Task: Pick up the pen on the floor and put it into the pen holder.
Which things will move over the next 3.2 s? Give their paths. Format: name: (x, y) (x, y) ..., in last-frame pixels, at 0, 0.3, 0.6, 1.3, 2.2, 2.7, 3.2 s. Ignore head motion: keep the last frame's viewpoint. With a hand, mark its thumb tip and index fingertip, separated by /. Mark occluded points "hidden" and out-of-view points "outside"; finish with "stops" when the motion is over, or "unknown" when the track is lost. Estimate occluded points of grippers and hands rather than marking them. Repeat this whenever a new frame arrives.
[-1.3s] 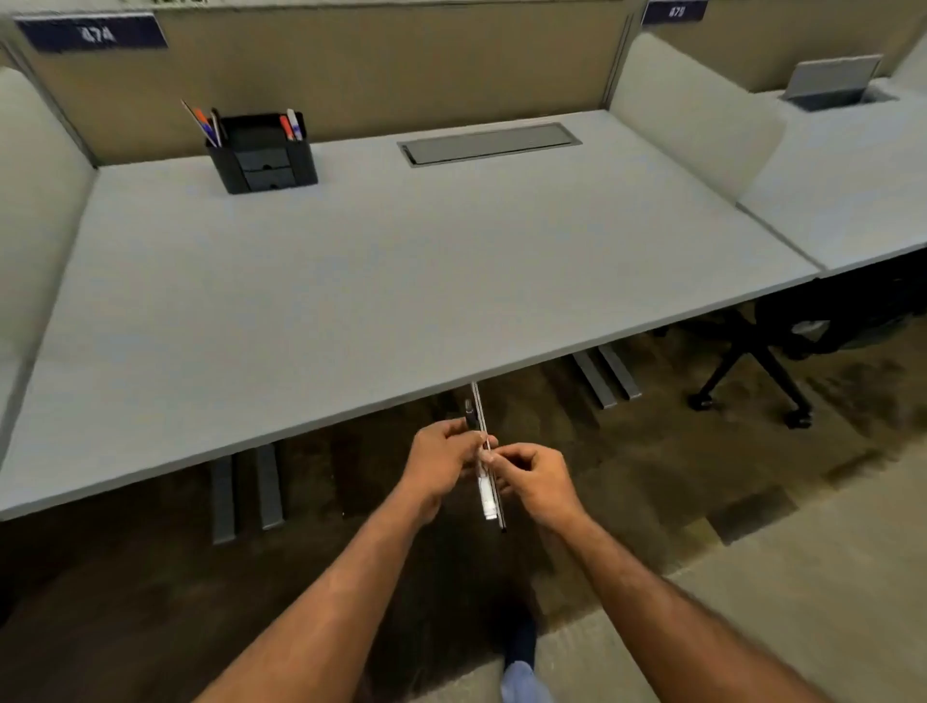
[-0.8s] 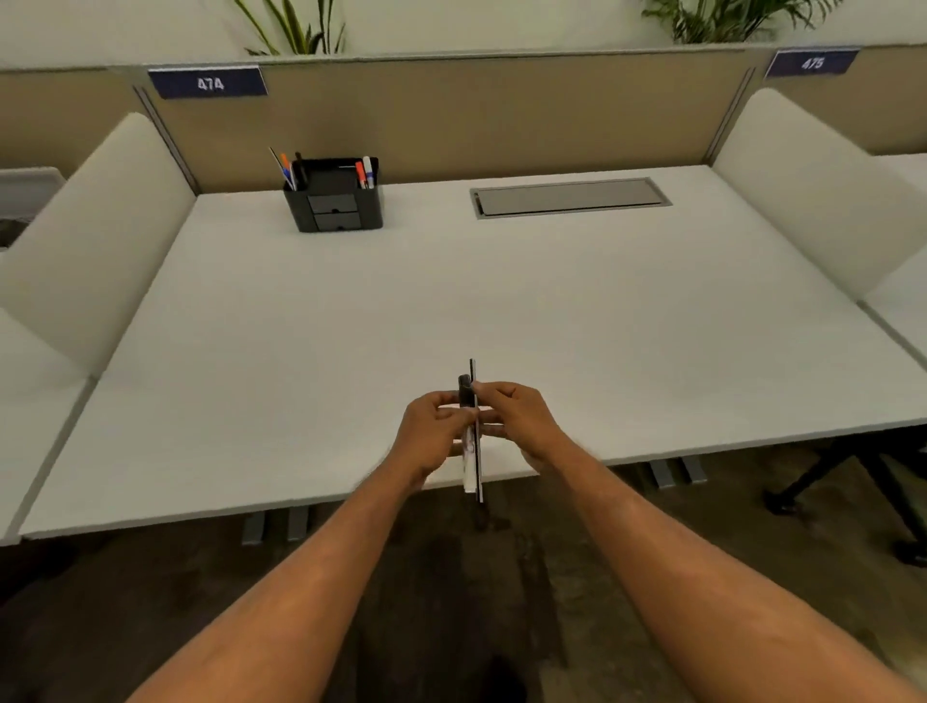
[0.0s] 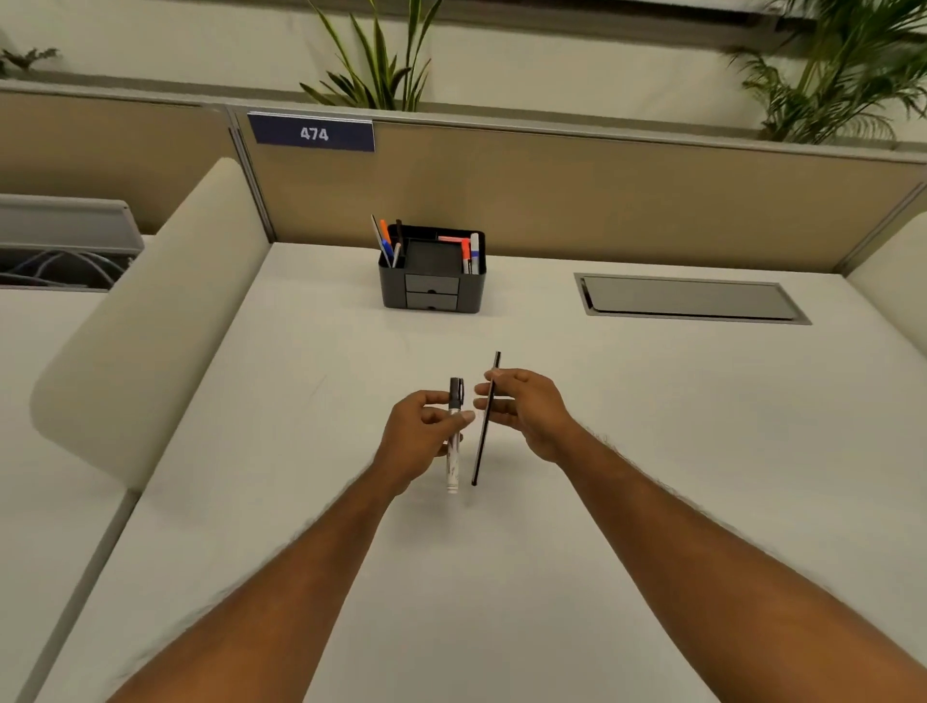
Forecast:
thin dark pencil: (487, 419) (463, 365) (452, 287) (402, 224) (408, 244) stops
white marker with black cap: (455, 435) (415, 388) (414, 375) (394, 351) (426, 326) (480, 238) (483, 259)
left hand: (471, 413)/(454, 400) (424, 363)/(413, 356) (418, 350)/(410, 345) (396, 330)/(390, 324) (428, 304)/(417, 291) (429, 309)/(421, 303) (431, 316)/(426, 311)
right hand: (493, 374)/(484, 378) (473, 324)/(464, 327) (460, 251)/(457, 257) (404, 207)/(406, 207) (425, 293)/(426, 294) (488, 205)/(486, 204) (481, 232)/(484, 233)

